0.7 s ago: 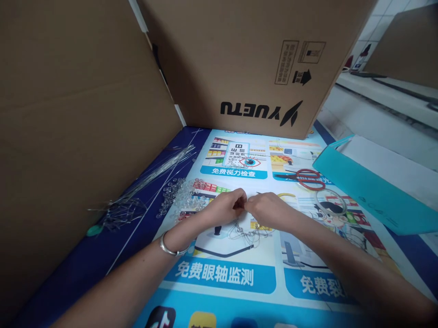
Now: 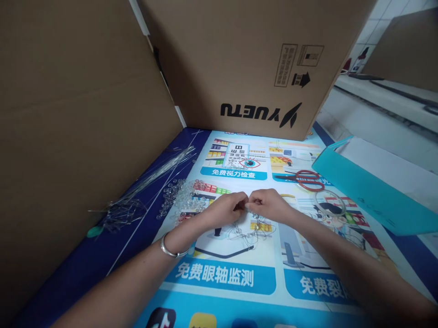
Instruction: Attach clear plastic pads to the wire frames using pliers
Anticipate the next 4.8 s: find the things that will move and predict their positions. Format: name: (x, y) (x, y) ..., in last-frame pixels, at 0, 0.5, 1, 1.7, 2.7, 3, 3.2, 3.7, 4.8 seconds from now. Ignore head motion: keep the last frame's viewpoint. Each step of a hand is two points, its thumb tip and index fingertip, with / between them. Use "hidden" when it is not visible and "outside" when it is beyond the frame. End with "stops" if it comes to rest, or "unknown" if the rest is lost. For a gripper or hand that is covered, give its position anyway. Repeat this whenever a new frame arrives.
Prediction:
yellow-handled pliers: (283, 197) (283, 197) (274, 200) (278, 200) (266, 217) stops
right hand: (250, 204)/(254, 208) (247, 205)/(250, 208) (280, 216)/(275, 194) (286, 213)/(280, 202) (265, 226)/(267, 217) (265, 226)/(267, 219) (264, 225)/(267, 220) stops

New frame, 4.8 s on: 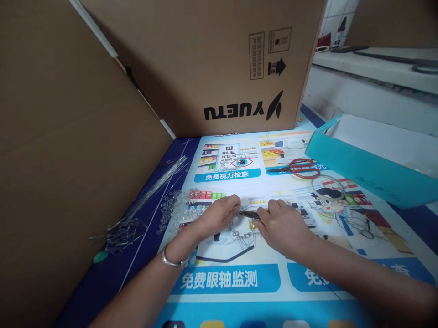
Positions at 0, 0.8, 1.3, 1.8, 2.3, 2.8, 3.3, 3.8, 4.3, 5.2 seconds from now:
yellow-handled pliers: (257, 216) (257, 214) (257, 213) (256, 212) (256, 211) (263, 212) (260, 211) (278, 203) stops
right hand: (257, 220)/(262, 215) (256, 219)/(262, 214) (257, 216)/(261, 213) (258, 214)/(262, 214) (258, 214)/(263, 214) (264, 215)/(269, 213) (261, 217)/(265, 212) (277, 209)/(279, 199) (268, 231)/(258, 219) (268, 238)/(255, 233)

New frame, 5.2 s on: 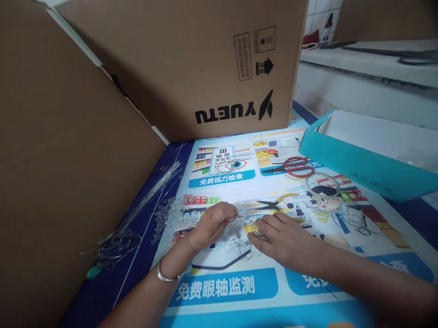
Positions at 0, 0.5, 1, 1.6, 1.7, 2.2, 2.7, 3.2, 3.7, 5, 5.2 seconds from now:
yellow-handled pliers: (275, 204) (276, 205) (281, 207) (267, 224) (267, 224) (267, 223) (266, 223) (265, 224) (266, 224) (282, 230) (288, 217)
wire frame with clear pads: (241, 228) (243, 227) (254, 236) (251, 237) (251, 237) (251, 236) (251, 236) (251, 238) (251, 237) (253, 239) (255, 240)
left hand: (230, 217)/(234, 221) (232, 214)/(237, 213) (241, 219)/(246, 219) (237, 220)/(242, 219) (238, 220)/(243, 220) (239, 220)/(242, 220) (239, 221)/(243, 221) (241, 220)/(243, 220) (241, 218)/(243, 218) (244, 223)/(248, 221) (246, 225)/(252, 224)
right hand: (263, 242)/(250, 236) (281, 220)/(274, 202) (286, 215)/(282, 205) (273, 231)/(271, 222) (273, 230)/(271, 222) (272, 230)/(270, 223) (272, 231)/(270, 223) (271, 230)/(269, 226) (270, 229)/(268, 223) (287, 235)/(286, 229) (290, 225)/(286, 214)

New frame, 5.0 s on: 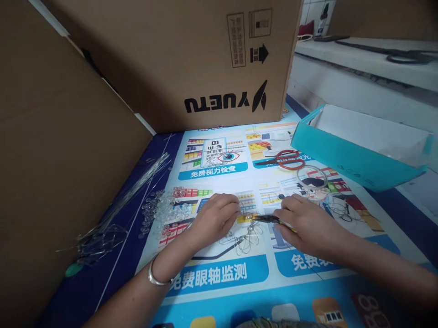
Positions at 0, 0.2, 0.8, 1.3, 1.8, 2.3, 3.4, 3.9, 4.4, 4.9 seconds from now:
yellow-handled pliers: (274, 219) (279, 207) (278, 204) (278, 204) (278, 204) (278, 204) (274, 206) (283, 207) (282, 211) (283, 203)
wire frame with clear pads: (246, 229) (248, 229) (244, 232) (244, 231) (243, 232) (243, 232) (237, 229) (231, 222) stops
left hand: (237, 213)/(241, 212) (239, 216)/(245, 214) (242, 217)/(245, 216) (236, 214)/(240, 212) (239, 211)/(241, 212) (238, 214)/(242, 216) (232, 209)/(234, 211) (227, 205)/(228, 208) stops
right hand: (279, 224)/(278, 219) (281, 214)/(278, 204) (260, 246)/(251, 231) (259, 233)/(254, 233) (257, 234)/(254, 235) (258, 233)/(254, 234) (277, 211)/(267, 198) (287, 205)/(278, 193) (294, 206)/(287, 203) (296, 199)/(292, 198)

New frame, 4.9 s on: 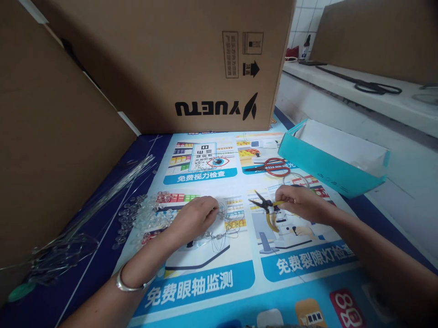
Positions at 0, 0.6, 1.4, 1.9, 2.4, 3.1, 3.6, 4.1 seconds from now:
yellow-handled pliers: (270, 208) (267, 198) (257, 214) (258, 203) (238, 210) (240, 211) stops
right hand: (281, 204)/(277, 203) (267, 206)/(263, 198) (260, 223)/(259, 210) (265, 213)/(259, 201) (241, 217)/(242, 209) (243, 216)/(242, 209) stops

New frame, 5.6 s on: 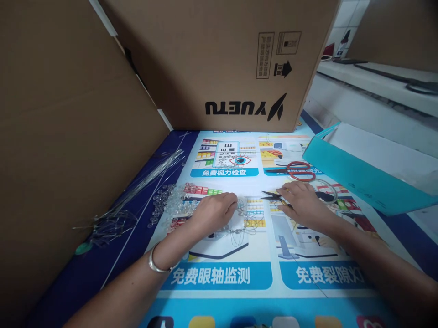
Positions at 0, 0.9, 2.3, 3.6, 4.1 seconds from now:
left hand: (233, 204)/(234, 205) (239, 210)/(238, 212) stops
right hand: (282, 205)/(278, 191) (278, 211)/(273, 209) (265, 218)/(259, 208) (261, 207)/(263, 214) (261, 209)/(262, 213)

